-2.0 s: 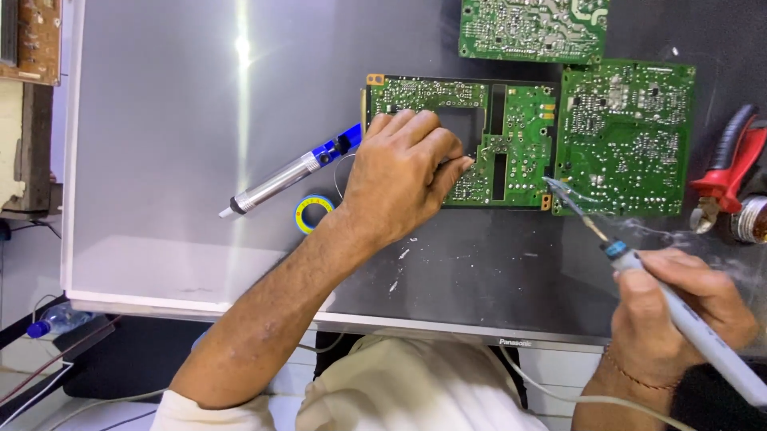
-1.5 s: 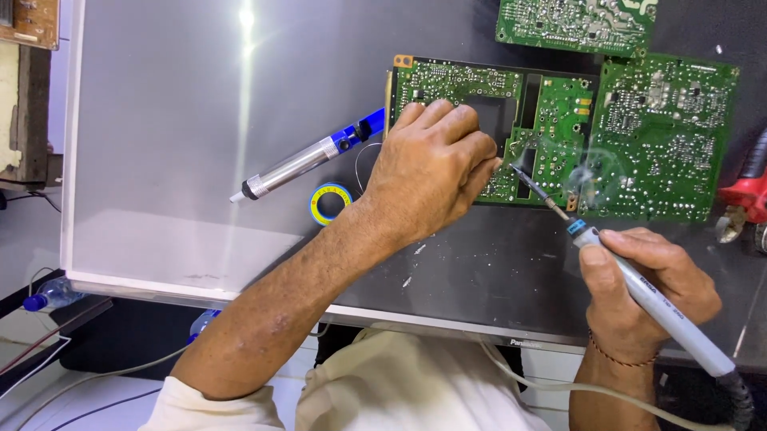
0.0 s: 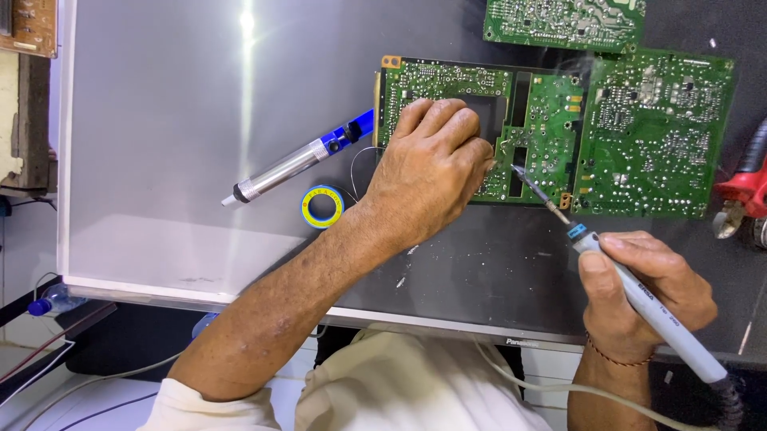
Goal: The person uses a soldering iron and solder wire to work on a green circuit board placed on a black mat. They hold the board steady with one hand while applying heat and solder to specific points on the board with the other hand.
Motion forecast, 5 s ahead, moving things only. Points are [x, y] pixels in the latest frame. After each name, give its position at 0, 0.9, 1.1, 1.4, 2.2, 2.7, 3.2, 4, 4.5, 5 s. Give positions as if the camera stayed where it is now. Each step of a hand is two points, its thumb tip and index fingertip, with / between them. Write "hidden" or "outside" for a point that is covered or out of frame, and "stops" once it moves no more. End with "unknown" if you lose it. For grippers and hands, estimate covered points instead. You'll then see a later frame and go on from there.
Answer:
grey-blue soldering iron: [615, 269] [607, 266] [606, 266] [605, 268] [605, 267] [605, 267] [600, 269] [555, 293] stops
right hand: [595, 250]/[612, 246] [584, 245]/[599, 240] [583, 244]/[598, 241] [582, 248]/[599, 244] [582, 249]/[599, 242] [578, 248]/[597, 244] [570, 251]/[590, 249] [526, 270]/[534, 269] [526, 268]/[536, 267] [525, 270]/[539, 266]

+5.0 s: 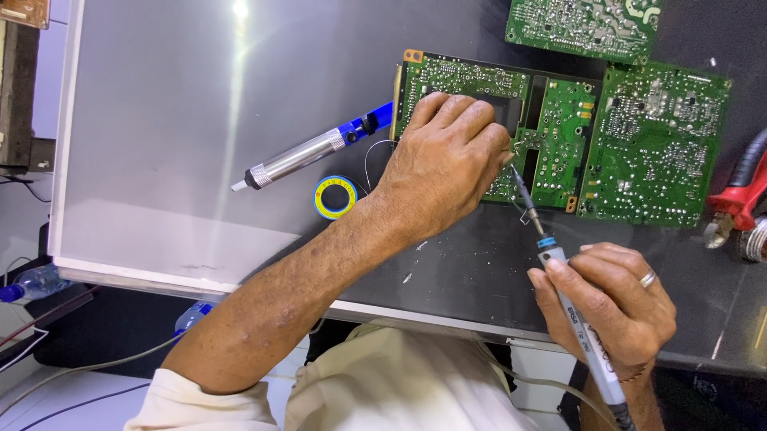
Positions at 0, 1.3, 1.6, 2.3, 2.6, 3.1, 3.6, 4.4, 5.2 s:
grey-blue soldering iron: [566, 290] [626, 188] [652, 183] [655, 180] [653, 181] [643, 185] [633, 192] [637, 185] [635, 203]
thin solder wire: [370, 147] [372, 157] [377, 137] [381, 137] [379, 138] [383, 139] [376, 135] [366, 128] [364, 131]
left hand: [509, 148]/[495, 142] [507, 138]/[495, 137] [446, 139]/[515, 114] [518, 147]/[495, 152] [514, 143]/[490, 143] [508, 144]/[494, 137] [437, 133]/[507, 79] [467, 151]/[492, 148] [480, 143]/[498, 137]
right hand: [534, 269]/[549, 266] [646, 193]/[649, 179] [682, 195]/[676, 183] [687, 191]/[679, 178] [685, 190]/[680, 175] [673, 191]/[673, 178] [655, 202]/[664, 187] [663, 192]/[664, 177] [643, 207]/[662, 197]

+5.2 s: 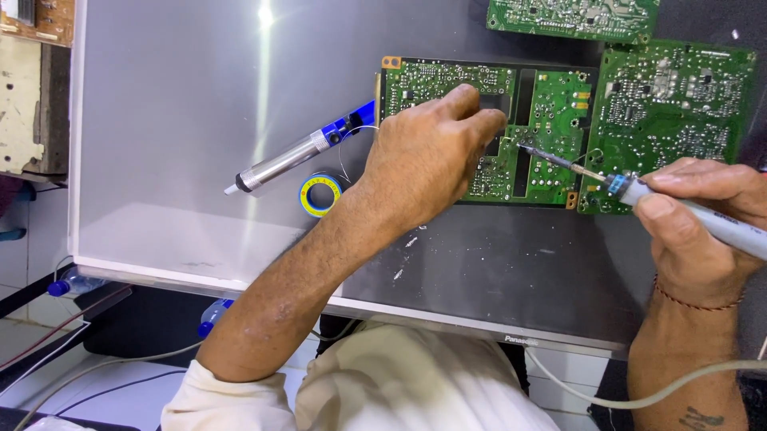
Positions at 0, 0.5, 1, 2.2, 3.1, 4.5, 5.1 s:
grey-blue soldering iron: [641, 195] [658, 223] [639, 240] [596, 249] [583, 255] [563, 269] [559, 271]
thin solder wire: [350, 132] [348, 132] [472, 128] [323, 150] [323, 152] [327, 149] [329, 148]
left hand: [467, 138]/[486, 131] [474, 122]/[484, 117] [454, 129]/[461, 127] [440, 146]/[441, 154] [439, 147]/[435, 156] [444, 148]/[441, 153] [447, 149]/[442, 153]
right hand: [650, 199]/[671, 188] [663, 220]/[673, 207] [621, 228]/[629, 211] [574, 232]/[593, 223] [560, 234]/[578, 224] [534, 248]/[556, 245] [530, 249]/[551, 246]

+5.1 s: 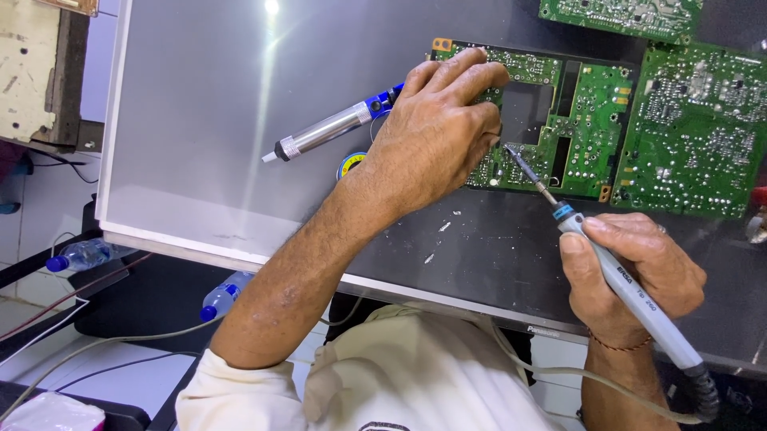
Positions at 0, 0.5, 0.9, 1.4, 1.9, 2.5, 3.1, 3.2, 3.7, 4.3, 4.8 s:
left hand: [493, 131]/[486, 135] [495, 128]/[492, 124] [493, 127]/[491, 120] [490, 127]/[490, 120] [487, 130]/[488, 127] [500, 132]/[494, 131] [498, 134]/[492, 133] [499, 134]/[492, 133] [502, 131]/[495, 134] [502, 129]/[495, 131] [509, 123]/[504, 119]
right hand: [572, 233]/[593, 231] [573, 232]/[592, 229] [571, 231]/[590, 230] [570, 233]/[589, 231] [570, 231]/[588, 232] [588, 238]/[607, 232] [578, 234]/[597, 232] [579, 235]/[598, 233] [575, 234]/[593, 234] stops

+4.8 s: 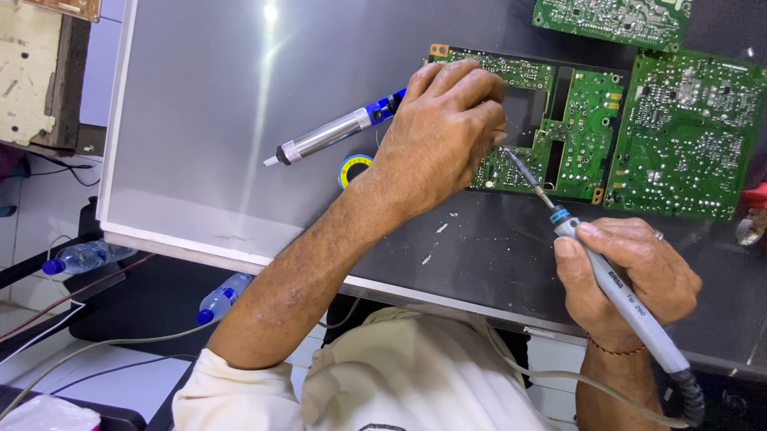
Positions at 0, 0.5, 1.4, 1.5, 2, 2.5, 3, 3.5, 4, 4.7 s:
thin solder wire: [378, 132] [514, 111] [380, 135] [380, 135] [512, 119] [380, 133] stops
left hand: [503, 127]/[498, 124] [510, 117]/[500, 107] [504, 144]/[491, 142] [509, 143]/[493, 137] [469, 127]/[502, 112] [484, 136]/[483, 141] [480, 140]/[480, 145] stops

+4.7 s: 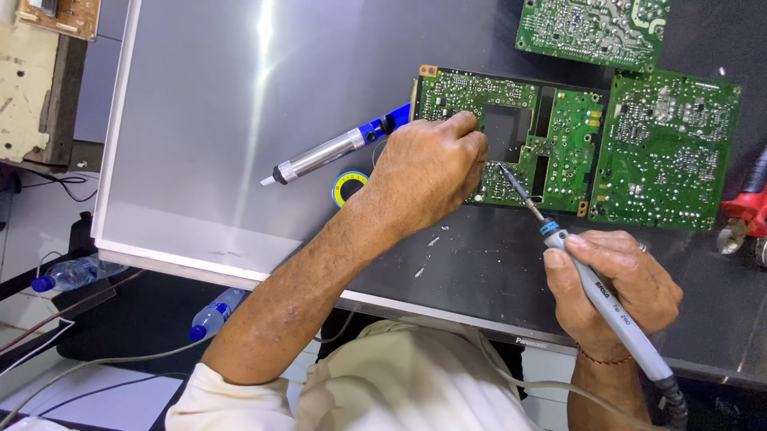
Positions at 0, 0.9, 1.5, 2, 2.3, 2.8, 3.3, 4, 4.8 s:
grey-blue soldering iron: [582, 269] [580, 268] [578, 271] [574, 270] [574, 271] [638, 306] [605, 279] [597, 276] [605, 284]
thin solder wire: [374, 151] [491, 160] [489, 162] [489, 162] [490, 162] [499, 159] [389, 155] [390, 157] [385, 153]
left hand: [472, 155]/[464, 164] [468, 156]/[469, 160] [465, 160]/[467, 164] [465, 159]/[466, 165] [467, 158]/[467, 163] [484, 157]/[481, 155] [500, 158]/[489, 159] [504, 159]/[494, 157] [503, 154]/[496, 152]
right hand: [554, 247]/[570, 249] [553, 250]/[570, 247] [550, 250]/[569, 247] [549, 251]/[566, 248] [547, 252]/[564, 249] [619, 286]/[641, 280] [581, 264]/[599, 255] [570, 256]/[588, 249] [582, 268]/[603, 259]

